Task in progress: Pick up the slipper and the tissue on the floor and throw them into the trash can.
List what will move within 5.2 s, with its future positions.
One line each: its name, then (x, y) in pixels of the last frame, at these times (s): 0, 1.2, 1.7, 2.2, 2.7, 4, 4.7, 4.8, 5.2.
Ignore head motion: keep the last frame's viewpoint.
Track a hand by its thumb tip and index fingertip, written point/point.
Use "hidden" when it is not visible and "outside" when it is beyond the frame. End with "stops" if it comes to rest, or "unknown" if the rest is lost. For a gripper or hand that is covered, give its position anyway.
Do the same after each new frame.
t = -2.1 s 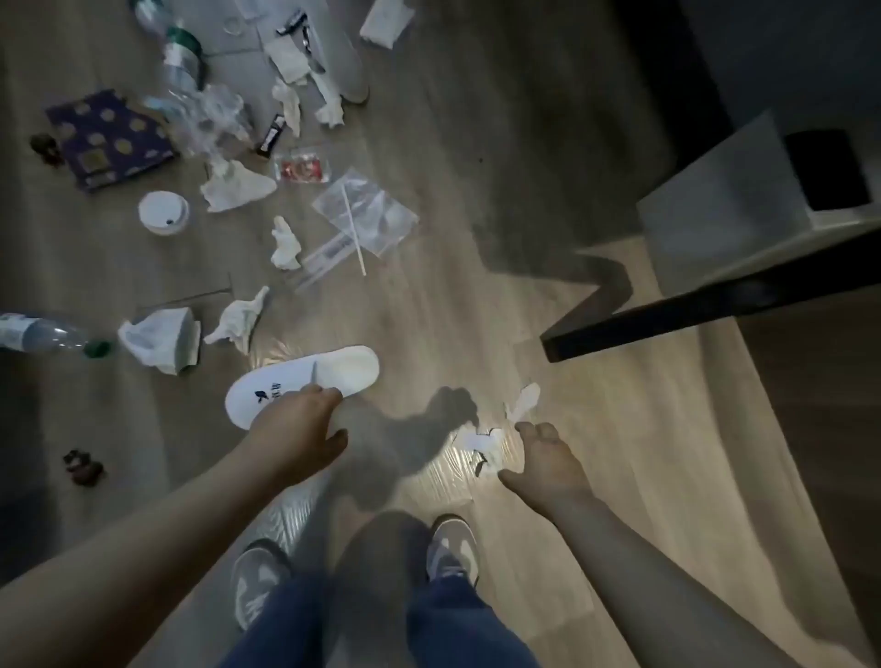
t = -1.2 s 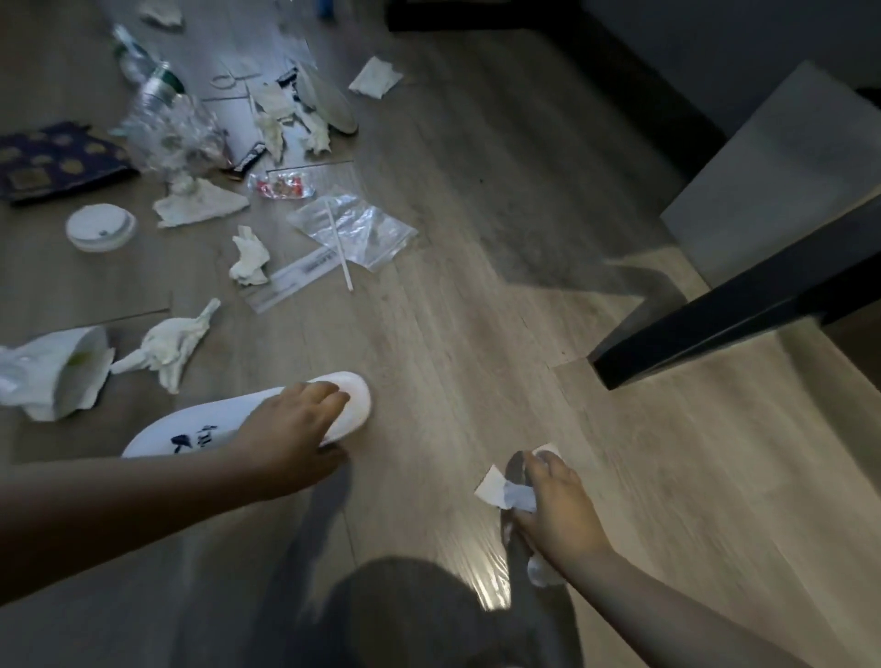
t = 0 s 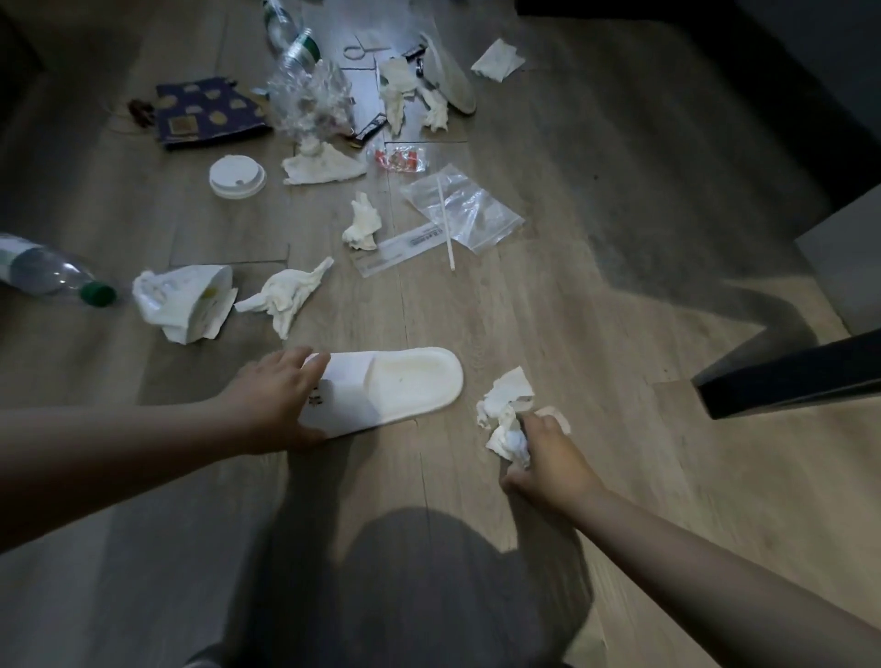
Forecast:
white slipper: (355, 391) (291, 410) (250, 392) (173, 380) (164, 377) (188, 367) (208, 272) (132, 176) hidden
wad of crumpled white tissues: (509, 416) (426, 377) (403, 332) (324, 279) (327, 281) (301, 272) (461, 278) (520, 200) hidden
left hand: (332, 434)/(331, 348) (268, 476)/(255, 363) (251, 448)/(229, 359) (195, 438)/(146, 358) (176, 435)/(127, 362) (209, 415)/(159, 347) (252, 323)/(190, 294) (184, 215)/(131, 238) unknown
right hand: (512, 470)/(514, 426) (440, 405)/(431, 391) (407, 348)/(416, 348) (306, 297)/(333, 240) (292, 280)/(328, 217) (299, 273)/(318, 284) (455, 274)/(478, 310) (508, 189)/(544, 238) unknown

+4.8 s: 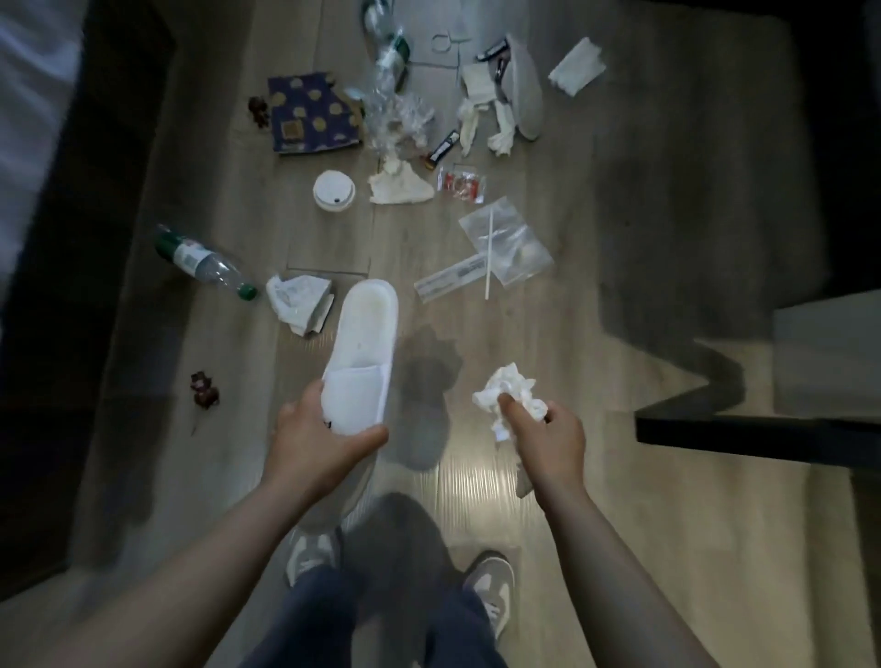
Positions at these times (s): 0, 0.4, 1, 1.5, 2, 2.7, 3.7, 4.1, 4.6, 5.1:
white slipper: (355, 386) (494, 305) hidden hidden hidden hidden hidden hidden hidden hidden

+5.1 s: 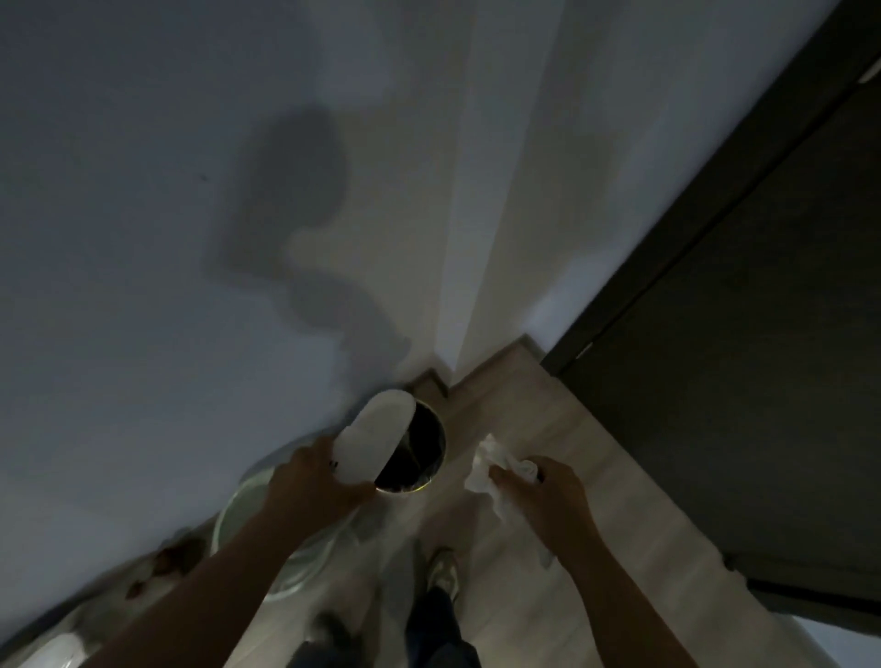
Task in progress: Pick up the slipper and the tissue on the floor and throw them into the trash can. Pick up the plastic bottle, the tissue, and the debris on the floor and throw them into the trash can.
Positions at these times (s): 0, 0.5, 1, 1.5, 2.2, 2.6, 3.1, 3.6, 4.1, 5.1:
white slipper: (369, 441) (393, 439) (390, 459) (390, 459) (390, 459) hidden hidden hidden hidden hidden
wad of crumpled white tissues: (496, 471) (461, 460) (412, 449) (375, 436) (389, 437) (389, 437) hidden hidden hidden hidden
left hand: (376, 483)/(333, 445) (395, 448)/(373, 421) (357, 465)/(350, 450) (327, 471)/(322, 455) (301, 444)/(292, 418) (56, 383)/(9, 331) unknown
right hand: (491, 465)/(500, 486) (456, 462)/(468, 477) (414, 453)/(421, 455) (384, 432)/(397, 414) (390, 408)/(390, 395) (170, 271)/(132, 229) unknown

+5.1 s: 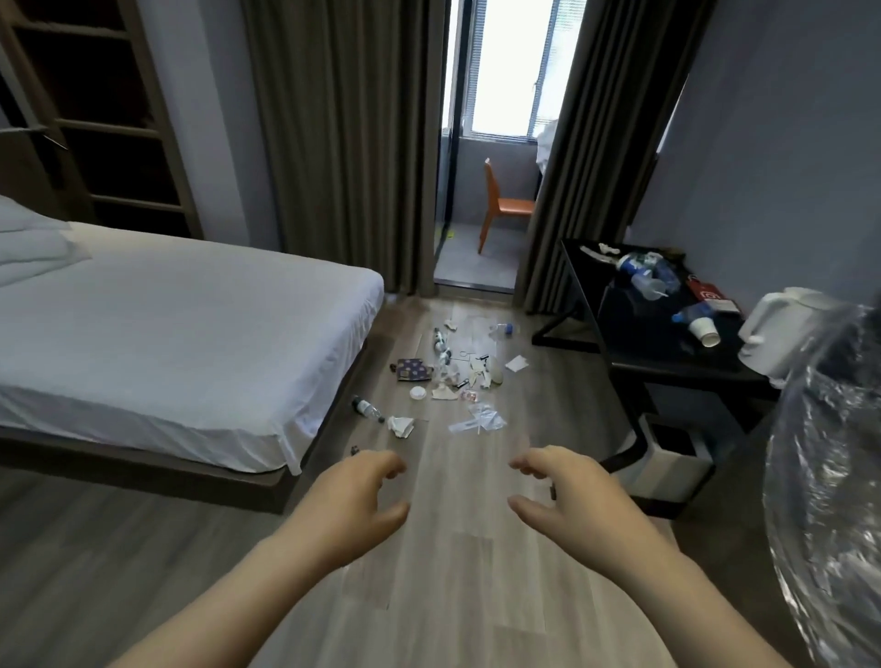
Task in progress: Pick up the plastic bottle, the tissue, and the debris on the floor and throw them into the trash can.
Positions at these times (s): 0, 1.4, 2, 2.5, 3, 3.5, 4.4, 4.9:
plastic bottle with green label: (366, 409) (366, 409) (366, 409) (366, 409) (368, 409) (354, 421) (332, 444) (352, 435)
small brown toy figure: (355, 449) (355, 449) (355, 449) (355, 449) (355, 449) (355, 449) (358, 443) (385, 424)
left hand: (413, 497)/(412, 461) (397, 296)/(396, 294) (393, 319)/(389, 321) (383, 385)/(374, 385) (377, 404)/(367, 400) (363, 419)/(350, 408) (342, 443)/(330, 430) (361, 434)/(352, 420)
right hand: (507, 493)/(501, 458) (448, 289)/(446, 286) (429, 307)/(427, 308) (409, 375)/(408, 375) (398, 405)/(395, 401) (392, 419)/(387, 417) (371, 449)/(355, 448) (390, 431)/(385, 434)

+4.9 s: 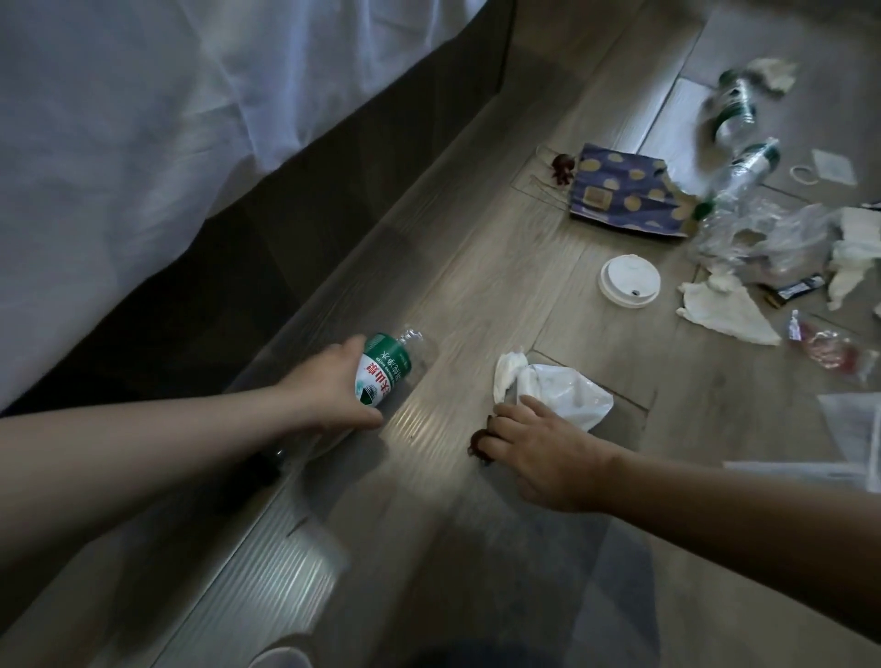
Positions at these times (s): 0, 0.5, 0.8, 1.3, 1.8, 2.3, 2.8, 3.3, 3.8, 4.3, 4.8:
plastic bottle with green label: (358, 393) (477, 379) (500, 376) (463, 372) (434, 372) (412, 371) (398, 373) (388, 374) (401, 379) (406, 384) (409, 384)
white tissue with crumpled paper bag: (557, 393) (557, 393) (557, 393) (557, 393) (559, 393) (529, 385) (532, 372) (544, 373) (590, 399) (571, 415) (574, 409)
small brown toy figure: (483, 443) (553, 448) (553, 448) (553, 448) (553, 448) (553, 448) (553, 448) (553, 448) (553, 448) (555, 471) (571, 455)
long narrow printed wrapper: (796, 474) (796, 474) (834, 488) (665, 416) (624, 391) (624, 391) (624, 391) (624, 391) (649, 399) (654, 414) (658, 418)
left hand: (380, 417)/(369, 339) (506, 401)/(492, 332) (529, 402)/(516, 330) (491, 396)/(476, 326) (459, 398)/(443, 328) (437, 389)/(419, 317) (420, 389)/(401, 315) (411, 387)/(389, 327) (426, 394)/(406, 326) (432, 403)/(413, 332) (434, 404)/(415, 342)
right hand: (497, 464)/(476, 437) (654, 447)/(657, 393) (689, 470)/(719, 429) (603, 525)/(595, 442) (520, 419)/(605, 357) (500, 435)/(566, 361) (490, 364)/(569, 327) (493, 371)/(585, 333) (561, 403)/(603, 354) (529, 471)/(574, 371) (549, 441)/(571, 391)

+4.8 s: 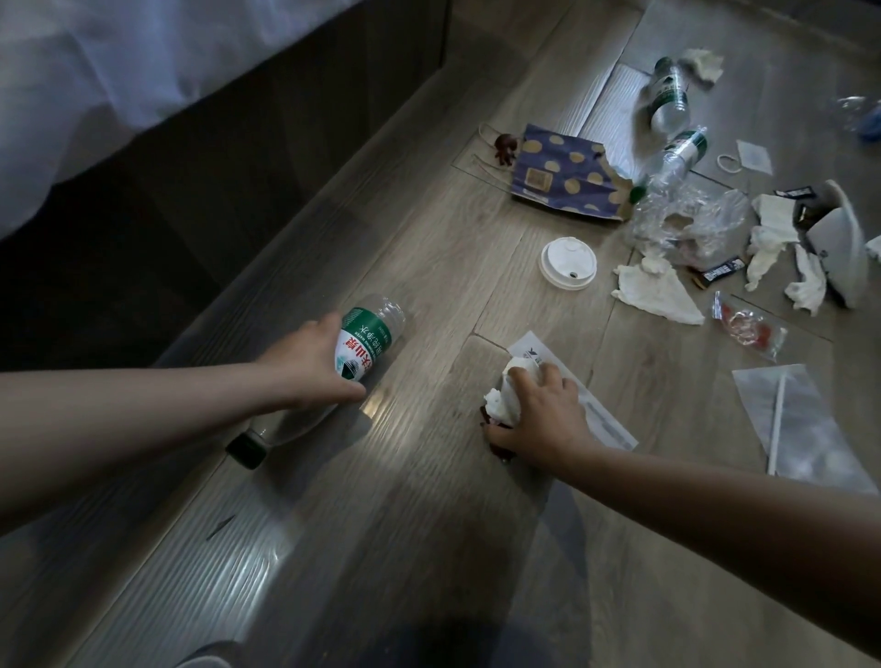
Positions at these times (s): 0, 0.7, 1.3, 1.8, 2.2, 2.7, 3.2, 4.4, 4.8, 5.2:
plastic bottle with green label: (339, 372) (345, 373) (354, 369) (358, 370) (369, 365) (418, 350) (427, 350) hidden hidden hidden
white tissue with crumpled paper bag: (512, 391) (517, 391) (520, 381) (511, 385) (531, 373) (547, 343) (551, 342) hidden hidden hidden
small brown toy figure: (497, 438) (513, 438) (510, 416) (515, 426) (525, 419) (536, 361) (526, 311) hidden hidden hidden
long narrow printed wrapper: (581, 397) (544, 425) (522, 445) (517, 449) (528, 450) (534, 395) (518, 338) hidden hidden hidden
left hand: (365, 391)/(346, 327) (374, 390)/(356, 331) (383, 384)/(363, 323) (386, 388)/(367, 327) (399, 384)/(378, 323) (442, 364)/(427, 311) (458, 354)/(431, 312) unknown
right hand: (486, 424)/(509, 373) (495, 415)/(511, 373) (505, 401)/(515, 366) (495, 408)/(509, 369) (511, 396)/(525, 371) (522, 363)/(536, 337) (521, 355)/(531, 331) unknown

